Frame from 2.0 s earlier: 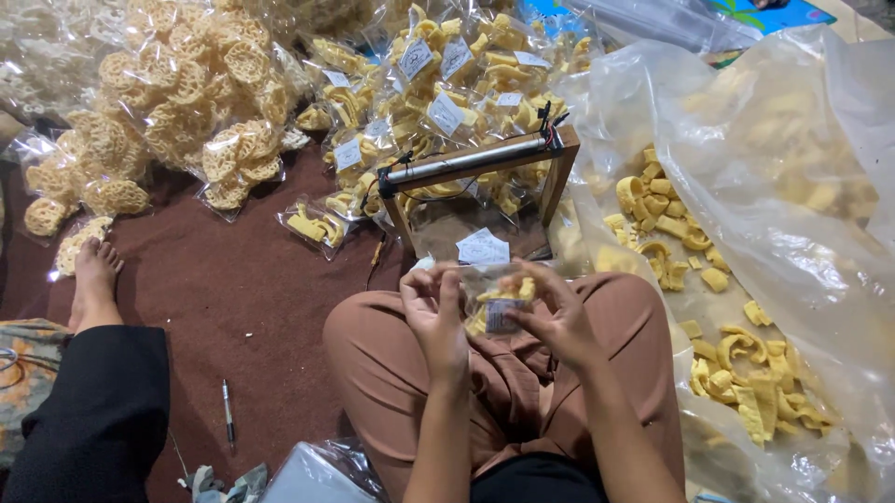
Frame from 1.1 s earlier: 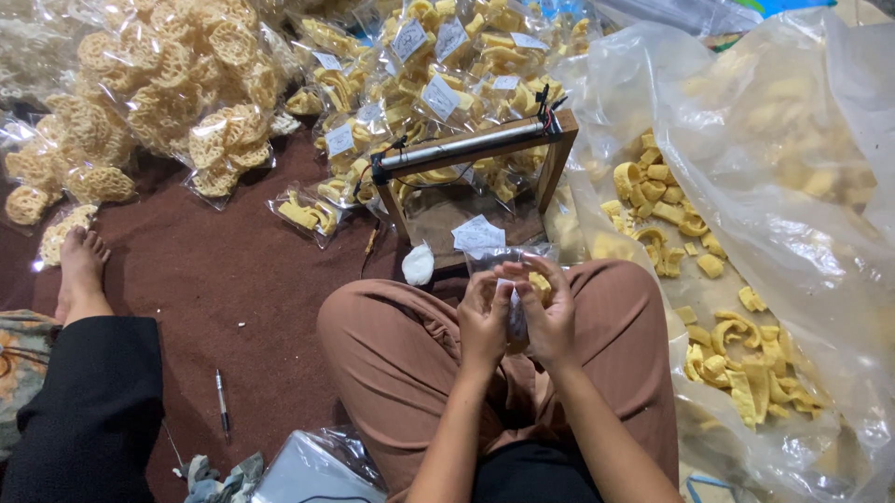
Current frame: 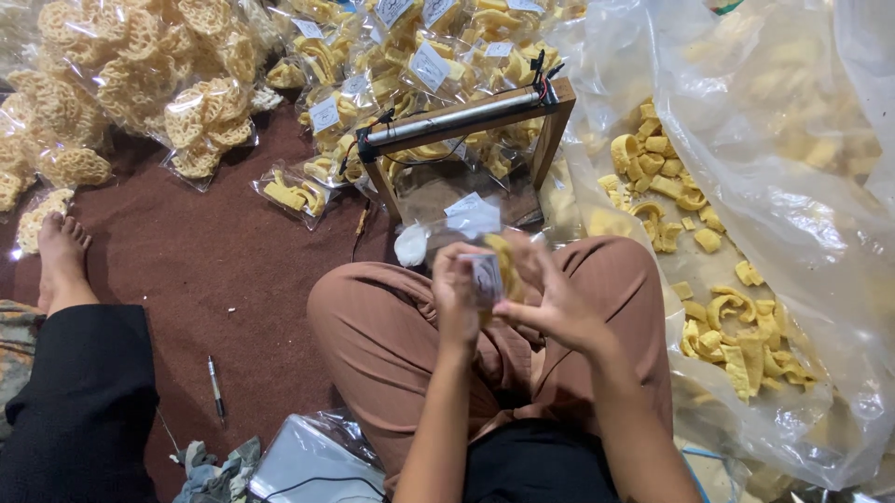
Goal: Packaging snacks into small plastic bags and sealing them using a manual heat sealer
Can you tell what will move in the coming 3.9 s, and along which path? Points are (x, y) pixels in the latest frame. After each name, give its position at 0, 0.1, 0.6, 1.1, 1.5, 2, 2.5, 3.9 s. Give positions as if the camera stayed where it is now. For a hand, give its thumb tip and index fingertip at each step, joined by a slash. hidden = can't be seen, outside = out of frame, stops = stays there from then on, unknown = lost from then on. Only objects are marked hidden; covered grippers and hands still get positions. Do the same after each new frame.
filled snack bag with label: (492, 277) (490, 259) (476, 187) hidden hidden hidden hidden hidden
small clear plastic bag: hidden hidden hidden (508, 256) (507, 255) (535, 256) (522, 240) (537, 255)
yellow snack curl and strip bunch: hidden hidden hidden hidden hidden (667, 125) (634, 138) (551, 247)
left hand: (467, 260)/(476, 253) (493, 271)/(465, 234) (369, 257)/(358, 247) (498, 269)/(478, 267) (485, 253)/(473, 251) (542, 268)/(532, 253) (483, 229)/(489, 232) (557, 267)/(550, 215)
right hand: (488, 323)/(508, 243) (512, 306)/(515, 257) (515, 196)/(507, 161) (527, 308)/(527, 277) (542, 303)/(535, 279) (569, 267)/(570, 250) (605, 155)/(601, 155) (542, 275)/(545, 256)

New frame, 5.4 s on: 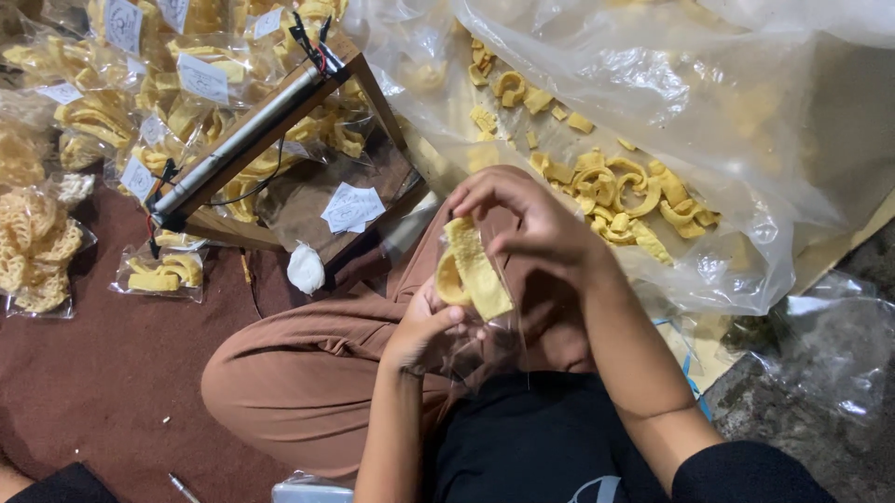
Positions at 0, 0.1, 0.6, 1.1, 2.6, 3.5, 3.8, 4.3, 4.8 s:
small clear plastic bag: (478, 310) (478, 309) (463, 306) (456, 287) (439, 313) (407, 287) (400, 272) (381, 265) (381, 264)
yellow snack curl and strip bunch: (471, 271) (470, 279) (460, 275) (457, 263) (432, 313) (406, 301) (404, 278) (377, 266) hidden
curved yellow snack piece: hidden hidden hidden (609, 177) (438, 272) hidden hidden hidden hidden
curved yellow snack piece: hidden hidden hidden hidden hidden hidden hidden (595, 182) (377, 201)
left hand: (472, 319)/(474, 273) (464, 313)/(468, 271) (446, 301)/(440, 265) (463, 302)/(440, 255) (435, 329)/(420, 267) (423, 326)/(398, 260) (418, 317)/(388, 249) (405, 291)/(360, 244) (406, 284)/(354, 242)
right hand: (492, 260)/(457, 214) (451, 285)/(451, 246) (647, 203)/(649, 181) (600, 181)/(605, 165) (454, 247)/(434, 245) (419, 225)/(417, 212) (571, 153)/(560, 99) (599, 189)/(589, 170) (374, 224)/(371, 155)

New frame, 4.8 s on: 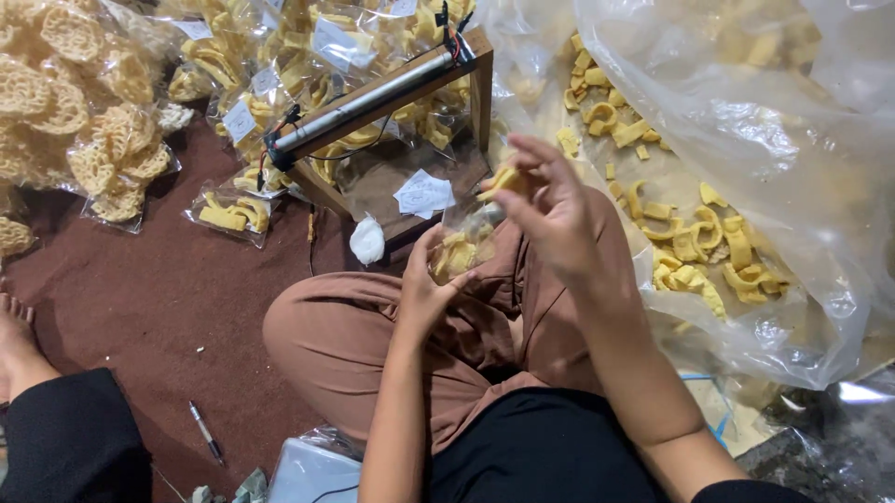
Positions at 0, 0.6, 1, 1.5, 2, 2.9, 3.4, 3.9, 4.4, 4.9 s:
small clear plastic bag: (460, 247) (454, 240) (440, 239) (442, 236) (443, 233) (443, 229) (436, 240) (427, 252) (432, 245) (456, 247)
curved yellow snack piece: (503, 180) (459, 240) hidden hidden hidden hidden hidden hidden hidden hidden
curved yellow snack piece: hidden hidden hidden hidden hidden hidden hidden hidden (579, 165) (518, 123)
left hand: (479, 272)/(441, 221) (465, 271)/(429, 220) (469, 260)/(413, 217) (470, 257)/(416, 216) (468, 253)/(416, 215) (464, 246)/(424, 213) (454, 257)/(408, 215) (443, 265)/(410, 235) (451, 258)/(411, 222) (479, 268)/(439, 221)
right hand: (493, 201)/(513, 136) (478, 221)/(465, 214) (651, 211)/(648, 204) (593, 194)/(581, 185) (594, 172)/(602, 161) (577, 137)/(584, 153) (617, 153)/(629, 148) (632, 151)/(644, 143) (590, 162)/(587, 154) (522, 129)/(541, 116)

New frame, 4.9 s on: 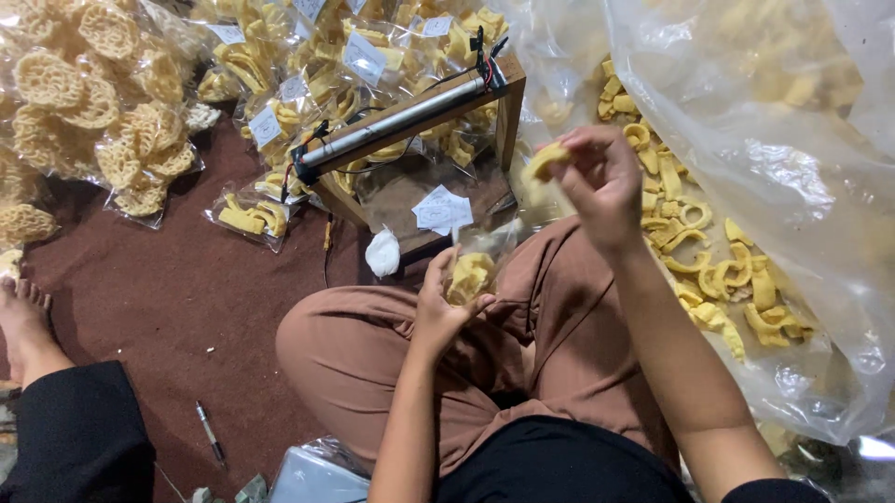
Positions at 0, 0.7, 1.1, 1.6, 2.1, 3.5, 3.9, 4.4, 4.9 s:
small clear plastic bag: (473, 272) (464, 289) (372, 255) (354, 247) (356, 249) (463, 285) (473, 282) (475, 310) (456, 279)
curved yellow snack piece: (547, 159) (450, 287) hidden hidden hidden hidden hidden hidden hidden
white paper label: hidden hidden hidden (438, 215) (439, 215) (497, 272) (496, 295) (495, 323) (489, 320)
left hand: (494, 296)/(457, 245) (476, 321)/(451, 250) (401, 286)/(345, 228) (355, 274)/(338, 233) (353, 277)/(333, 234) (453, 326)/(446, 250) (471, 335)/(452, 252) (485, 344)/(472, 269) (458, 312)/(431, 259)
right hand: (550, 166)/(571, 154) (460, 301)/(450, 288) (455, 216)/(457, 205) (451, 224)/(455, 213) (447, 231)/(453, 208) (510, 247)/(492, 248) (519, 264)/(493, 264) (487, 316)/(469, 312) (476, 275)/(473, 265)

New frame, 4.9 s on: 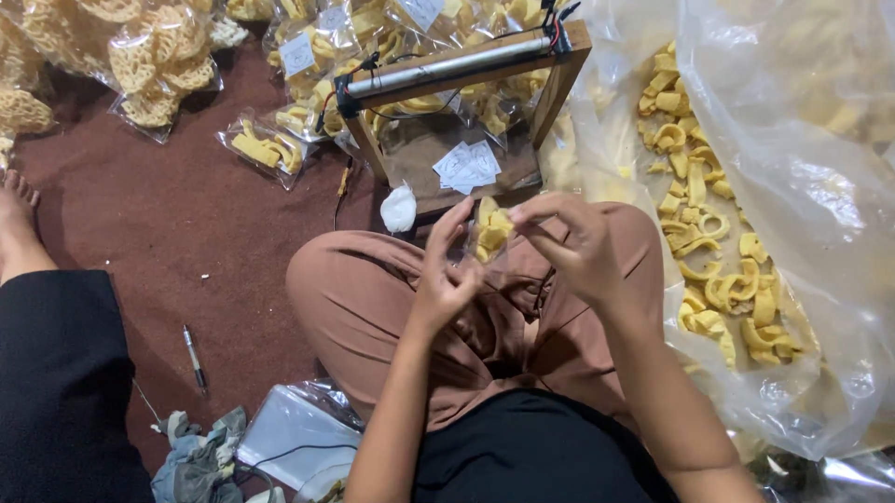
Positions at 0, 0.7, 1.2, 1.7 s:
small clear plastic bag: (491, 233) (501, 267) (501, 265) (496, 195)
white paper label: (521, 278) (509, 277) (510, 278) (507, 209)
left hand: (484, 268)/(469, 208) (464, 297)/(463, 297) (468, 292)/(473, 273) (445, 153)/(436, 137)
right hand: (513, 232)/(513, 221) (559, 290)/(558, 287) (549, 281)/(548, 271) (536, 136)/(533, 149)

